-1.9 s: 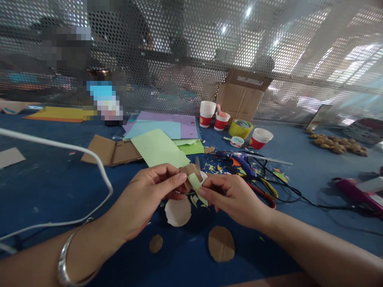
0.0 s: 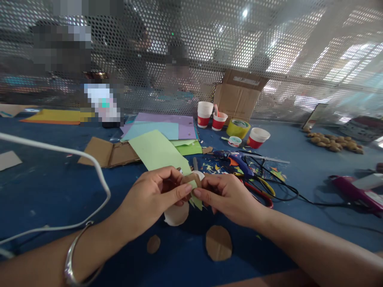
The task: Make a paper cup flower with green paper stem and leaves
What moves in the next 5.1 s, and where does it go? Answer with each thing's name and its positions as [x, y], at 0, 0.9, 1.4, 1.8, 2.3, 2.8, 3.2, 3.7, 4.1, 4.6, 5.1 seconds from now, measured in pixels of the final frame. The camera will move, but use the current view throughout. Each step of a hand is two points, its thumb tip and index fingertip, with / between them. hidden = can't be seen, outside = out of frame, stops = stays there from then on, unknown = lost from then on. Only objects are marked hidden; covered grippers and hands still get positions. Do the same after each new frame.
light green paper strip: [195, 194] [193, 192] [192, 194] [183, 191] [159, 185] [165, 190] [159, 179] [178, 205] [180, 212] [192, 186] [162, 184]
squarish brown cardboard piece: [191, 181] [189, 181] [189, 179] [180, 180] [159, 177] [164, 187] [162, 192] [183, 218] [181, 223] [191, 186] [164, 177]
left hand: [198, 187]/[187, 190] [198, 187]/[181, 192] [197, 185]/[190, 186] [178, 178]/[178, 183] [155, 178]/[158, 179] [161, 184]/[164, 193] [169, 171]/[165, 187] [190, 200]/[185, 216] [194, 201]/[199, 210] [189, 177]/[186, 180] [170, 158]/[166, 167]
right hand: [190, 196]/[204, 203] [196, 192]/[205, 202] [196, 193]/[206, 203] [206, 182]/[208, 193] [247, 148]/[250, 154] [257, 146]/[258, 152] [240, 155]/[245, 161] [194, 222]/[193, 217] [192, 219]/[197, 217] [196, 187]/[203, 192] [185, 183]/[182, 183]

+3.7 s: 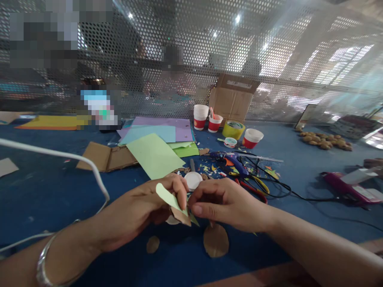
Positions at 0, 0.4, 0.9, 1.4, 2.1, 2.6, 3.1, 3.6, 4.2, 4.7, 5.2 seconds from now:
light green paper strip: [175, 203] [178, 210] [190, 185] [162, 184] [163, 193] [191, 232] [199, 229] [203, 240] [203, 238] [204, 239] [200, 243]
squarish brown cardboard piece: [180, 215] [178, 220] [188, 185] [163, 178] [166, 188] [179, 245] hidden hidden hidden hidden [193, 254]
white marker with teal end: hidden hidden hidden [173, 188] [211, 166] [222, 194] [226, 193] [228, 194] [222, 195] [215, 197] [214, 198]
left hand: [186, 198]/[182, 213] [190, 199]/[195, 207] [185, 177]/[183, 181] [167, 160]/[164, 169] [172, 172]/[166, 169] [185, 234]/[193, 223] [181, 246]/[195, 241] [204, 254]/[214, 246] [204, 250]/[213, 246] [201, 262]/[214, 245] [196, 237]/[208, 227]
right hand: [190, 218]/[190, 215] [188, 215]/[194, 214] [192, 186]/[199, 191] [183, 184]/[180, 184] [207, 165]/[203, 161] [221, 191]/[207, 185] [224, 189]/[209, 183] [226, 191]/[210, 185] [224, 188]/[208, 186] [221, 193]/[210, 191] [227, 175]/[220, 175]

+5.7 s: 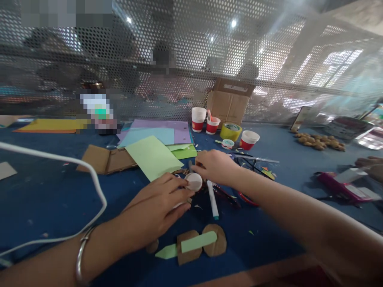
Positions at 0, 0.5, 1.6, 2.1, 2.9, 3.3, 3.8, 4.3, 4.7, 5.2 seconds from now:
light green paper strip: [189, 245] [189, 245] [189, 245] [210, 238] stops
dark gray pen: [190, 166] [187, 163] [205, 190] [256, 222] [250, 246] [248, 247] [246, 248] [248, 251] [250, 253] [251, 252]
left hand: [189, 203]/[197, 198] [189, 209]/[193, 202] [191, 204]/[189, 205] [203, 264]/[213, 253] [207, 277]/[217, 247] [209, 279]/[218, 247] [211, 280]/[216, 248] [208, 274]/[218, 246] [209, 277]/[219, 249] [208, 274]/[219, 248]
right hand: [194, 166]/[201, 169] [185, 164]/[192, 166] [192, 202]/[193, 199] [248, 217]/[245, 218] [237, 237]/[234, 240] [237, 241]/[232, 242] [235, 240]/[231, 242] [239, 243]/[233, 246] stops

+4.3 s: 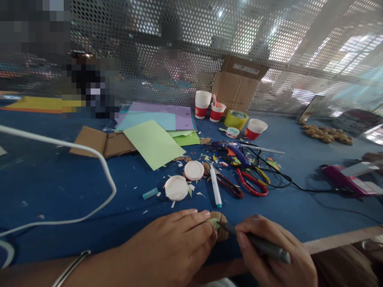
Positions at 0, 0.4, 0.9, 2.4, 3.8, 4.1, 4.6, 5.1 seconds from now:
white marker with teal end: [216, 186] [216, 186] [216, 186] [216, 186] [255, 228] [249, 228] stops
dark gray pen: [256, 242] [258, 244] [259, 243] [252, 216] [233, 198] stops
left hand: [212, 261]/[222, 233] [214, 266]/[223, 237] [212, 262]/[223, 236] [208, 263]/[218, 240] [210, 259]/[217, 243] [211, 265]/[217, 244] [211, 262]/[219, 242] [211, 263]/[219, 241]
right hand: [245, 233]/[239, 236] [246, 231]/[241, 238] [247, 231]/[243, 237] [247, 222]/[234, 200] [235, 224]/[235, 226] [232, 221]/[232, 226] stops

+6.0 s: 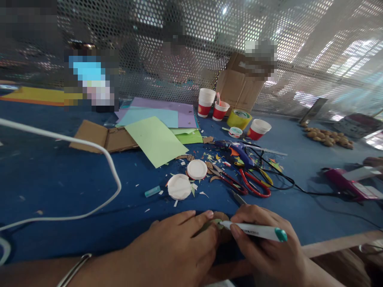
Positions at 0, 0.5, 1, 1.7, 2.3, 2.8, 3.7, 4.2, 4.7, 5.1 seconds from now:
light green paper strip: [217, 224] [217, 224] [217, 224] [217, 224] [217, 224] [217, 224] [217, 224] [217, 224] [207, 228] [205, 231]
white marker with teal end: [254, 230] [255, 231] [254, 230] [256, 233] [256, 233] [255, 231] [247, 201] [216, 192] stops
left hand: [216, 265]/[221, 246] [216, 266]/[221, 245] [216, 266]/[218, 246] [214, 263]/[219, 246] [213, 264]/[219, 245] [217, 265]/[218, 247] [213, 262]/[223, 241] [215, 256]/[228, 237] [203, 234]/[197, 233] [193, 230]/[197, 233]
right hand: [236, 222]/[237, 229] [237, 222]/[236, 231] [236, 222]/[235, 229] [238, 224]/[238, 233] [238, 224]/[237, 231] [238, 222]/[237, 229] [233, 201]/[246, 215] [223, 200]/[226, 198] [225, 237]/[222, 225] [222, 235]/[225, 230]

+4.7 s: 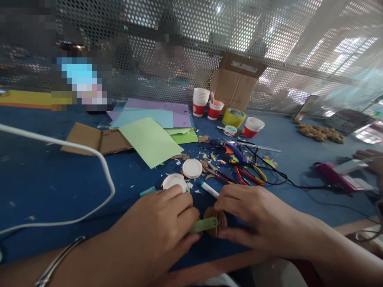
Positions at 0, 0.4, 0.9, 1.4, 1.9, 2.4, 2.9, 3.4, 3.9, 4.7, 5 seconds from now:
light green paper strip: [202, 226] [200, 228] [205, 218] [205, 196] [179, 181] [174, 180] [174, 180] [174, 172] [182, 164] [185, 169] [181, 160]
squarish brown cardboard piece: hidden hidden [189, 219] [190, 199] [179, 182] [174, 186] [174, 186] [174, 177] [182, 166] [187, 170] [184, 164]
trimmed paper cup base: [174, 183] [174, 183] [174, 183] [174, 183] [174, 183] [176, 192] [173, 193] [173, 184] [176, 167] [179, 176] [177, 170]
left hand: [197, 231]/[191, 230] [187, 228]/[191, 230] [191, 221]/[196, 217] [197, 202]/[190, 196] [180, 171]/[177, 165] [171, 177]/[169, 167] [168, 178]/[165, 177] [168, 171]/[159, 176] [187, 170]/[181, 155] [191, 185]/[184, 159] [191, 181]/[175, 144]
right hand: [218, 233]/[216, 222] [216, 231]/[219, 226] [212, 227]/[214, 220] [202, 203]/[204, 202] [181, 171]/[194, 174] [186, 175]/[184, 169] [187, 179]/[185, 180] [190, 173]/[185, 167] [186, 173]/[187, 161] [191, 182]/[194, 166] [184, 177]/[192, 163]

